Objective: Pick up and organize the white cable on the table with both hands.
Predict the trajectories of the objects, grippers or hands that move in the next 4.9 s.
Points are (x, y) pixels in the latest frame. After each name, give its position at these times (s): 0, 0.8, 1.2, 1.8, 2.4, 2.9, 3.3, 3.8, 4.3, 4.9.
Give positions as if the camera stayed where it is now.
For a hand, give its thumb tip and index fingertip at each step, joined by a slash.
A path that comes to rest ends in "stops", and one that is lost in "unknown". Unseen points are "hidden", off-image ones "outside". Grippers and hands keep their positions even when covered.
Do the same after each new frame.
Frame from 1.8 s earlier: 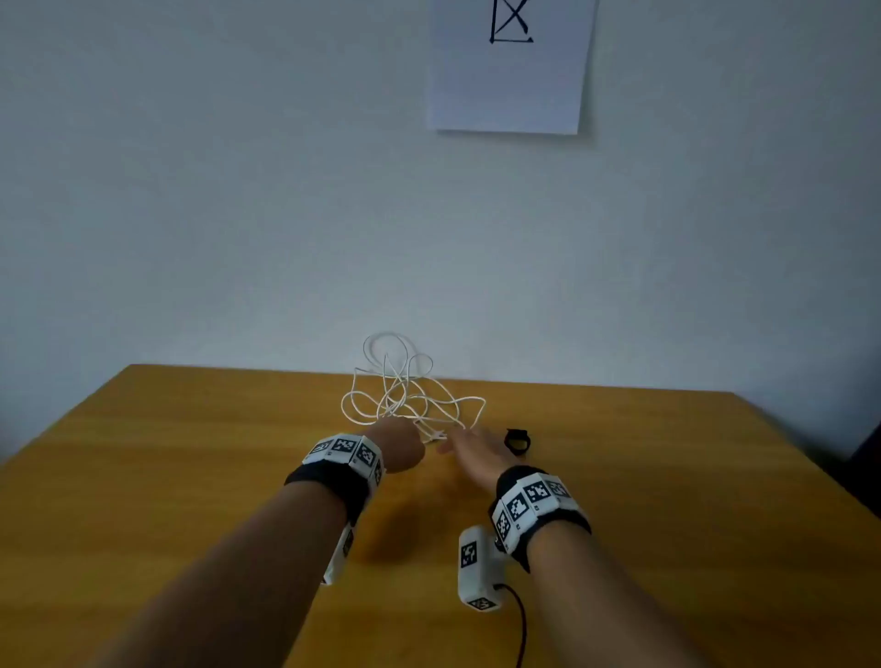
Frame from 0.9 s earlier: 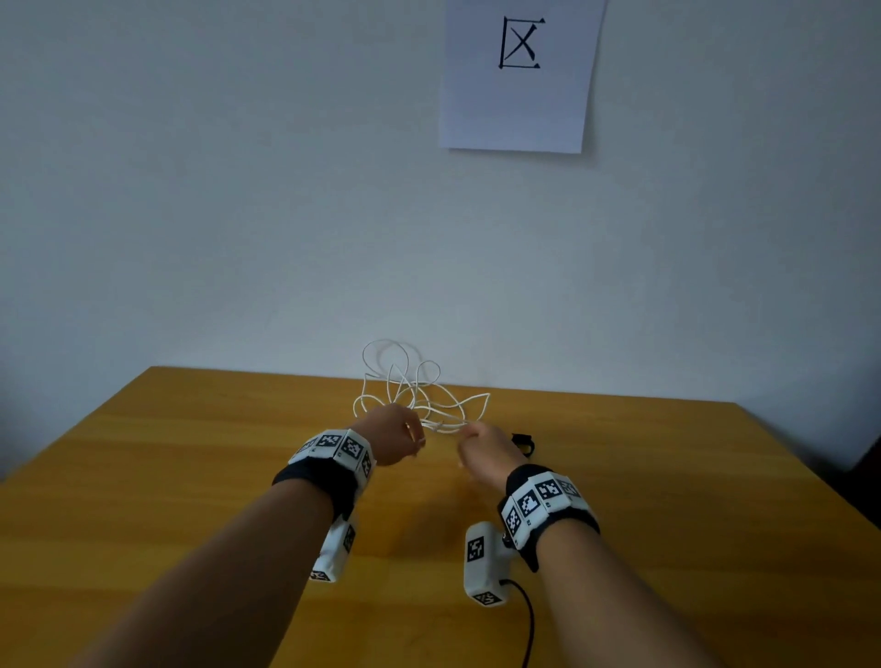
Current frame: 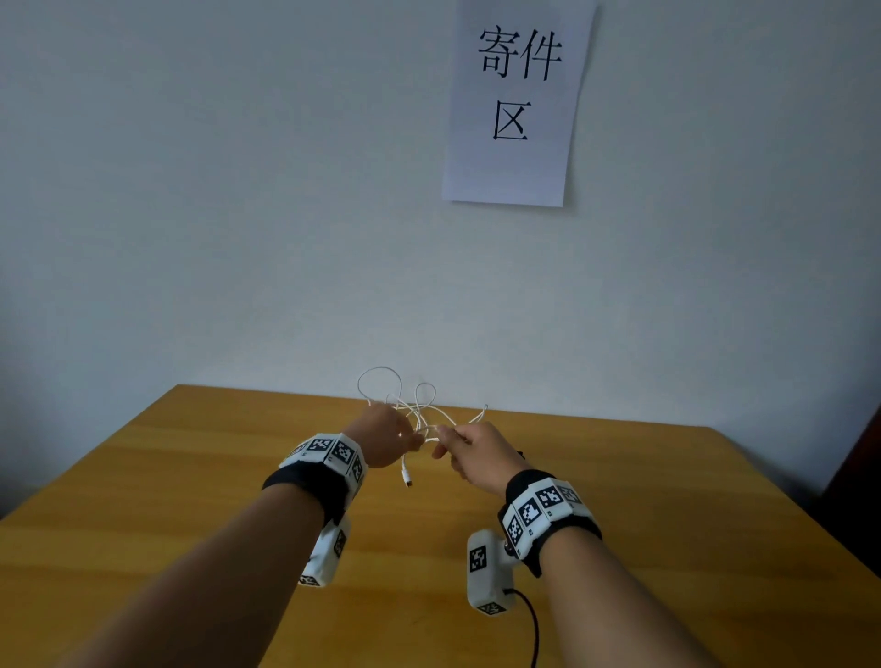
white cable: (418, 415) (423, 422) (421, 417) (423, 446) (431, 452) (438, 454) (435, 459) (446, 439) (450, 459) (442, 472)
left hand: (422, 432)/(411, 445) (434, 420)/(415, 435) (459, 383)/(483, 395) (430, 368)/(427, 344) (431, 441)/(432, 466) (453, 437)/(440, 459) (451, 380)/(427, 401) (423, 335)/(452, 338) (445, 380)/(452, 408) (453, 422)/(432, 461)
right hand: (439, 422)/(436, 458) (462, 416)/(454, 445) (460, 443)/(441, 454) (435, 467)/(433, 490) (451, 446)/(452, 455) (461, 420)/(458, 422) (462, 405)/(450, 428) (445, 448)/(444, 477) (430, 466)/(430, 476) (446, 440)/(457, 440)

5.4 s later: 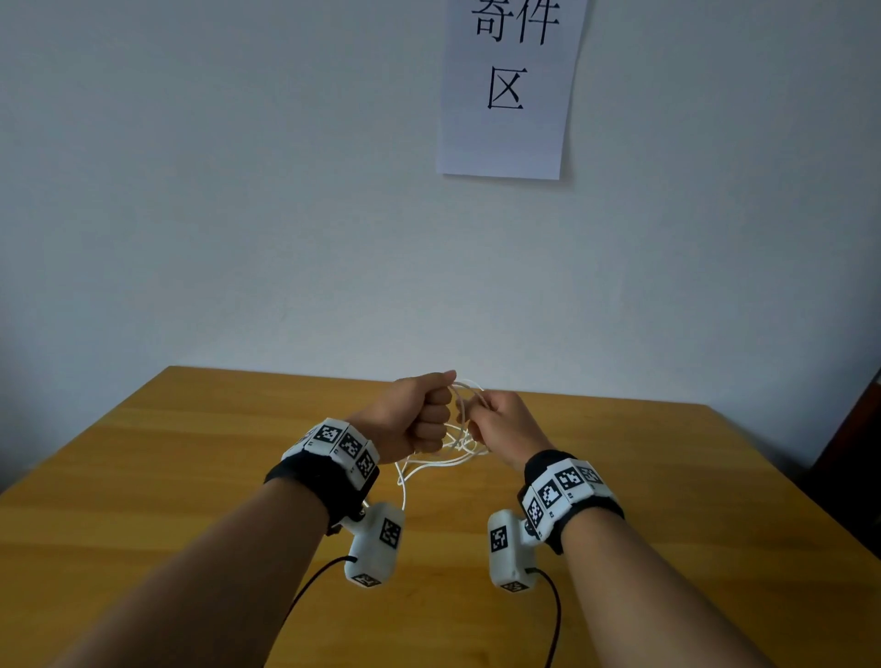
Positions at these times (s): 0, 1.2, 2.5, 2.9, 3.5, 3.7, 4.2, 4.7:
left hand: (454, 377)/(420, 397) (420, 309)/(444, 307) (470, 405)/(426, 428) (472, 399)/(427, 416) (442, 399)/(424, 417) (434, 394)/(419, 414) (418, 377)/(410, 409) (449, 391)/(420, 413)
right hand: (460, 400)/(464, 426) (465, 440)/(458, 454) (480, 437)/(456, 404) (486, 439)/(461, 407) (506, 435)/(479, 420) (506, 430)/(488, 418) (505, 432)/(500, 434) (449, 425)/(478, 396)

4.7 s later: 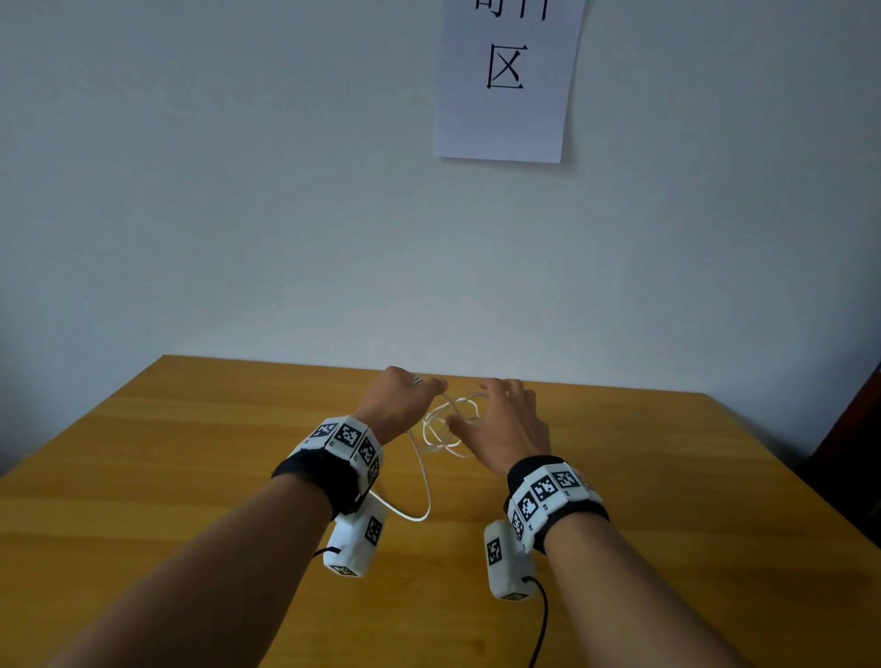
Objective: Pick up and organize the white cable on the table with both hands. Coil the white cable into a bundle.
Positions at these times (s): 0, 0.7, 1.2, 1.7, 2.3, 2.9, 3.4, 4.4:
white cable: (439, 424) (446, 428) (446, 436) (444, 443) (433, 455) (449, 472) (457, 468) (452, 460)
left hand: (446, 380)/(417, 402) (422, 364)/(404, 382) (441, 372)/(416, 390) (440, 362)/(409, 382) (419, 371)/(407, 378) (445, 360)/(429, 379) (439, 342)/(447, 361) (444, 377)/(434, 400)
right hand: (446, 414)/(476, 385) (466, 446)/(488, 407) (470, 440)/(488, 384) (461, 418)/(460, 421) (467, 401)/(454, 412) (460, 392)/(451, 395) (461, 440)/(447, 410) (465, 432)/(474, 393)

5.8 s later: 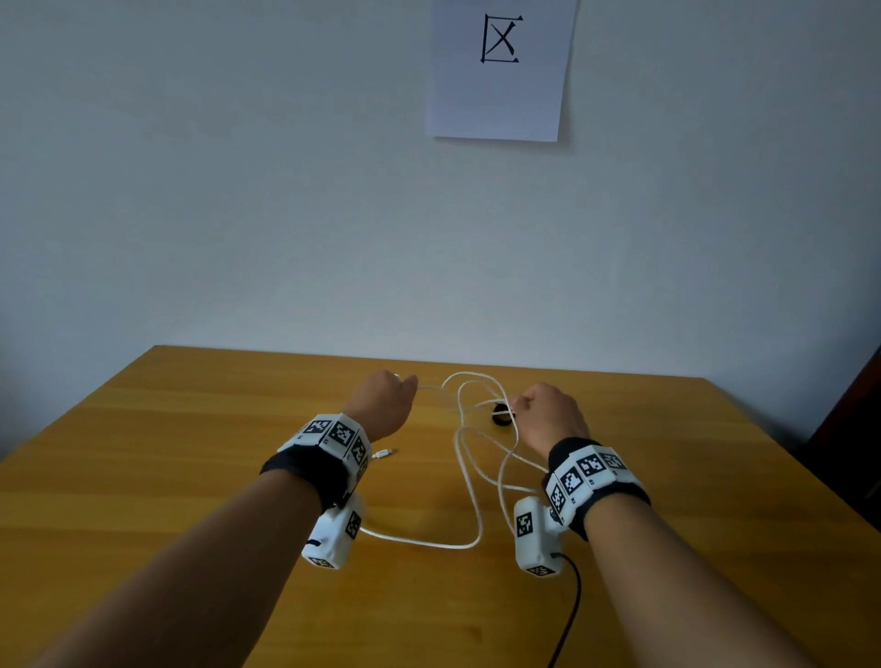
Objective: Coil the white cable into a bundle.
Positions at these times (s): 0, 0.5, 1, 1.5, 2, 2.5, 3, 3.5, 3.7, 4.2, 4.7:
white cable: (464, 445) (463, 444) (452, 409) (448, 408) (443, 419) (443, 413) (448, 415) (446, 412) (443, 405) (450, 410) (457, 411)
left hand: (413, 374)/(401, 403) (428, 375)/(422, 404) (424, 367)/(429, 382) (423, 354)/(431, 377) (418, 337)/(440, 360) (427, 353)/(442, 364) (434, 356)/(409, 369) (416, 349)/(392, 362) (393, 342)/(373, 355) (380, 335)/(374, 349) (402, 327)/(391, 344)
right hand: (521, 396)/(523, 406) (443, 373)/(432, 361) (467, 391)/(458, 367) (473, 381)/(482, 406) (463, 387)/(446, 378) (453, 383)/(452, 384) (438, 378)/(446, 395) (442, 379)/(459, 399) (453, 376)/(459, 398) (480, 370)/(467, 382) (494, 365)/(482, 365)

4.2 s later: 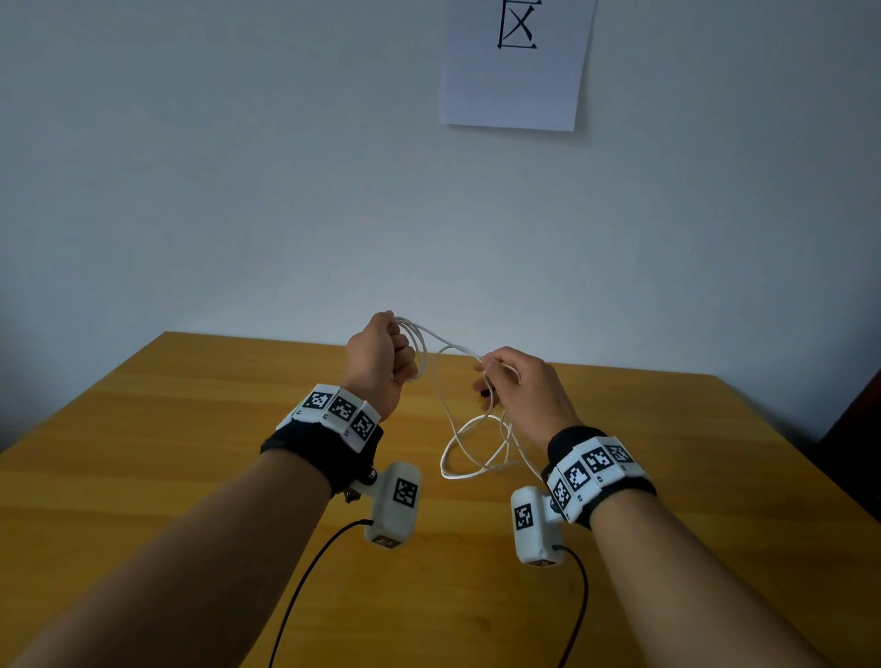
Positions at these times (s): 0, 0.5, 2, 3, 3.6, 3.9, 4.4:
white cable: (461, 401) (468, 402) (464, 406) (440, 415) (438, 423) (440, 432) (449, 427)
left hand: (392, 324)/(386, 338) (414, 316)/(403, 334) (370, 325)/(373, 337) (402, 327)/(386, 342) (428, 309)/(450, 336) (450, 320)/(456, 350) (451, 352)/(434, 367)
right hand: (492, 362)/(479, 374) (506, 357)/(494, 357) (530, 398)/(560, 395) (461, 369)/(459, 381) (444, 382)/(442, 402) (455, 392)/(451, 398) (471, 381)/(468, 389)

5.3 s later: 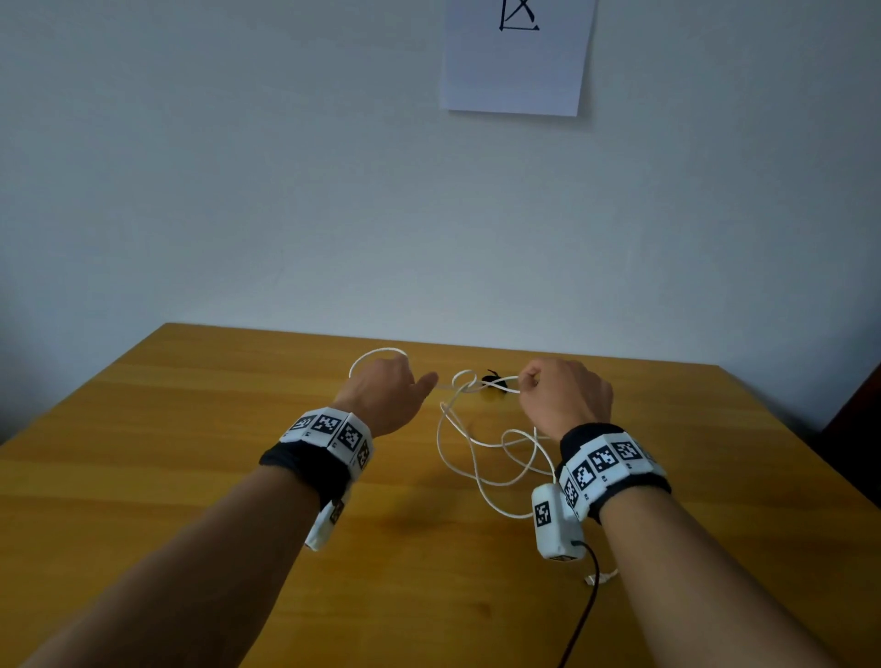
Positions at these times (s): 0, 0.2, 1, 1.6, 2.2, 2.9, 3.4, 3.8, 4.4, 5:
white cable: (469, 419) (475, 417) (479, 405) (477, 412) (484, 403) (483, 405) (474, 398) (479, 400) (448, 385) (460, 389)
left hand: (434, 370)/(403, 394) (432, 360)/(397, 390) (427, 353)/(402, 388) (431, 359)/(409, 393) (421, 346)/(403, 382) (420, 347)/(405, 382) (384, 345)/(373, 385) (361, 336)/(361, 380) (407, 357)/(411, 384) (424, 313)/(409, 351)
right hand: (534, 378)/(522, 386) (546, 372)/(533, 379) (518, 366)/(538, 354) (481, 379)/(477, 382) (525, 373)/(507, 369) (516, 384)/(510, 388) (543, 378)/(546, 380) (591, 419)/(585, 429) (454, 380)/(453, 344) (449, 392)/(452, 393)

